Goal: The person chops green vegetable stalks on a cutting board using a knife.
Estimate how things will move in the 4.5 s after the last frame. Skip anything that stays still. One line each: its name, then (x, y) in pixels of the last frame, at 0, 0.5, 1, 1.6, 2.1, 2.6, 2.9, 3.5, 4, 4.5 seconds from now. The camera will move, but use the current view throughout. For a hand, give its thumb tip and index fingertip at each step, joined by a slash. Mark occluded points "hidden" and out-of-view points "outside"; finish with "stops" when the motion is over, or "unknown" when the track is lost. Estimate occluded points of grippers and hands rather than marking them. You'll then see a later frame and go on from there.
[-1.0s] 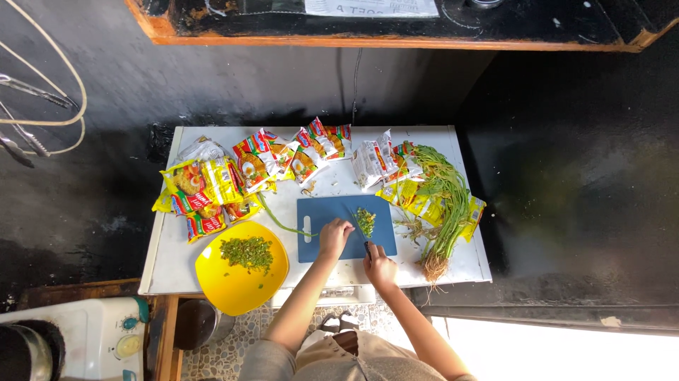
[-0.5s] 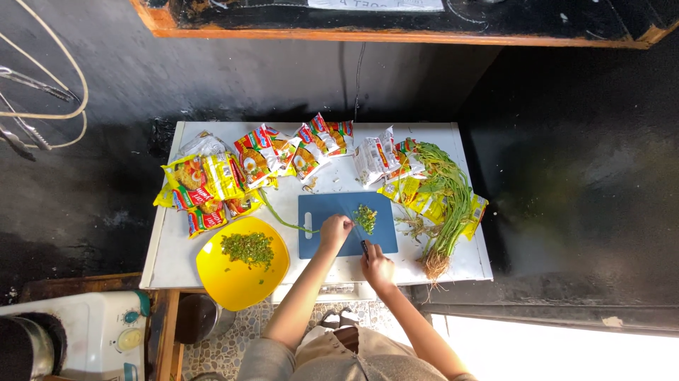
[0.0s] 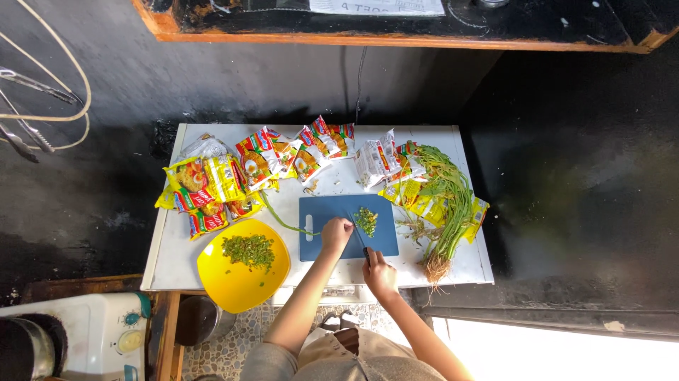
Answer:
right hand: (367, 260)/(369, 249) (361, 249)/(363, 235) (366, 258)/(369, 245) (365, 254)/(368, 241) (365, 261)/(367, 249) (360, 250)/(362, 237) (362, 255)/(364, 241) (370, 253)/(373, 240) (370, 255)/(373, 241) (362, 260)/(364, 247)

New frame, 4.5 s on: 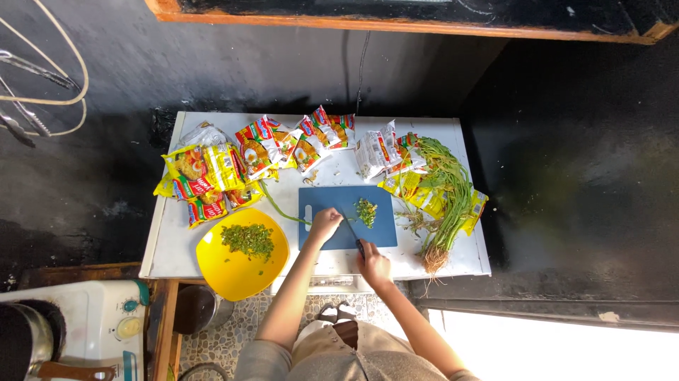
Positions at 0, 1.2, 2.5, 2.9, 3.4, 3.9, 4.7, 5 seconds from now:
black-handled kitchen knife: (354, 235) (347, 228) (340, 233) (333, 223) (336, 231) (329, 219) (362, 232) (363, 232)
single green onion stalk: (294, 218) (295, 218) (312, 223) stops
left hand: (341, 215)/(340, 218) (325, 224)/(322, 222) (329, 223)/(328, 221) (328, 223)/(327, 220) (328, 222)/(325, 220) (328, 222)/(326, 219) (341, 219)/(337, 210) (339, 212)/(339, 209)
right hand: (360, 253)/(362, 240) (351, 246)/(356, 235) (348, 257)/(350, 239) (342, 246)/(344, 229) (344, 255)/(346, 238) (341, 244)/(340, 225) (366, 250)/(368, 234) (367, 250)/(369, 233)

